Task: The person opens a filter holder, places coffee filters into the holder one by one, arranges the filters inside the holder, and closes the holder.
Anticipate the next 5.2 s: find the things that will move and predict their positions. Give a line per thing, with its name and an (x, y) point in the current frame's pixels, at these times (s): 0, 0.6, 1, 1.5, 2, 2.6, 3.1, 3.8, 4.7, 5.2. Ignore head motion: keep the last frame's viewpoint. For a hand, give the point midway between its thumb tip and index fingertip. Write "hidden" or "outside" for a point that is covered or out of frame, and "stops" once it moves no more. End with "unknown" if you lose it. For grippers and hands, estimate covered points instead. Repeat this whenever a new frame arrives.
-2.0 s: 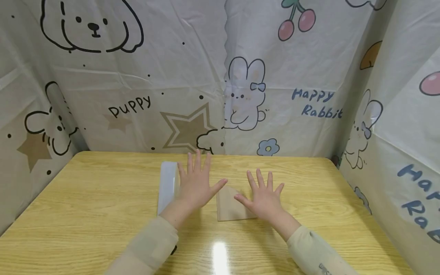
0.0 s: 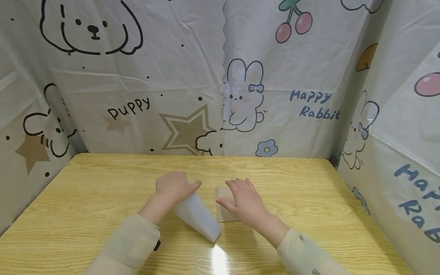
white filter holder with translucent lid: (196, 213) (199, 214) (198, 212) (197, 211) (191, 215) (188, 214) (187, 212) (185, 209) stops
left hand: (189, 181) (196, 190) (193, 195) (187, 204) (185, 204) (181, 206) (179, 205) (179, 203) (175, 201) (174, 201)
right hand: (218, 189) (201, 204) (202, 207) (199, 206) (187, 196) (194, 194) (203, 191) (208, 190) (214, 188) (219, 191)

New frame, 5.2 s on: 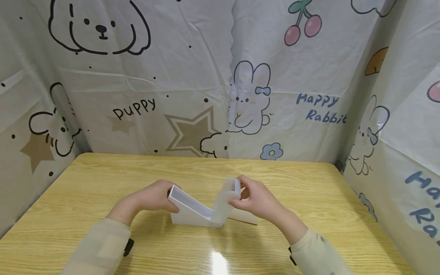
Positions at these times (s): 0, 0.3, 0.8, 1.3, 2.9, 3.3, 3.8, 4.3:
brown paper coffee filter: (240, 214) (240, 214) (240, 214) (240, 214) (240, 214) (237, 197) (242, 193) (252, 181)
right hand: (225, 194) (229, 195) (234, 198) (236, 198) (247, 198) (246, 195) (253, 195) (256, 178)

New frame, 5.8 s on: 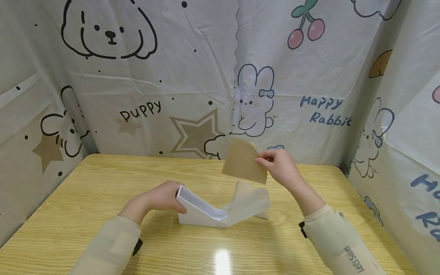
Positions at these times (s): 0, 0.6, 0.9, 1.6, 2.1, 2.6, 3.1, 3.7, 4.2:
brown paper coffee filter: (243, 162) (231, 162) (226, 164) (216, 171) (213, 177) (210, 185) (208, 191) (205, 198) (204, 202)
right hand: (249, 160) (237, 160) (233, 163) (223, 169) (219, 175) (214, 182) (212, 188) (209, 194) (208, 200)

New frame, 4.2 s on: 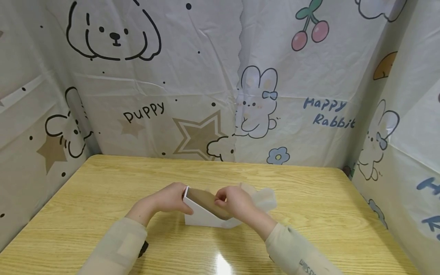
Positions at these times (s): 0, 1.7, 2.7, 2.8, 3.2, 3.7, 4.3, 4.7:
brown paper coffee filter: (246, 189) hidden (259, 182) (257, 182) (256, 180) (257, 177) (255, 171) (250, 168)

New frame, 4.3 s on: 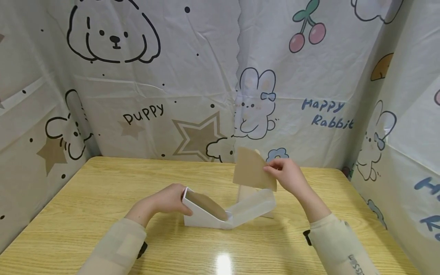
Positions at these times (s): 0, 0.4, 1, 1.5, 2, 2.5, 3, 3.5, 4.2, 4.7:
brown paper coffee filter: (252, 170) (248, 167) (242, 167) (229, 178) (221, 184) (218, 190) (213, 194) (210, 200) (207, 203) (207, 205)
right hand: (258, 168) (254, 165) (249, 165) (236, 175) (228, 182) (224, 188) (219, 192) (216, 197) (215, 202) (215, 203)

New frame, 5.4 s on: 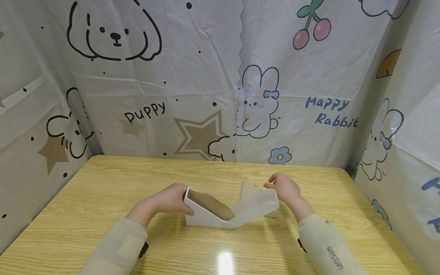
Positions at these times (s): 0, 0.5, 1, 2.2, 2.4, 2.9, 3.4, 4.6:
brown paper coffee filter: (252, 196) (254, 193) (259, 181) (257, 170) (253, 170) (250, 172) (244, 173) (230, 184)
left hand: (191, 207) (191, 207) (192, 206) (192, 205) (193, 205) (195, 203) (194, 200) (198, 201)
right hand: (262, 181) (262, 195) (265, 183) (264, 168) (261, 168) (257, 170) (252, 173) (239, 179)

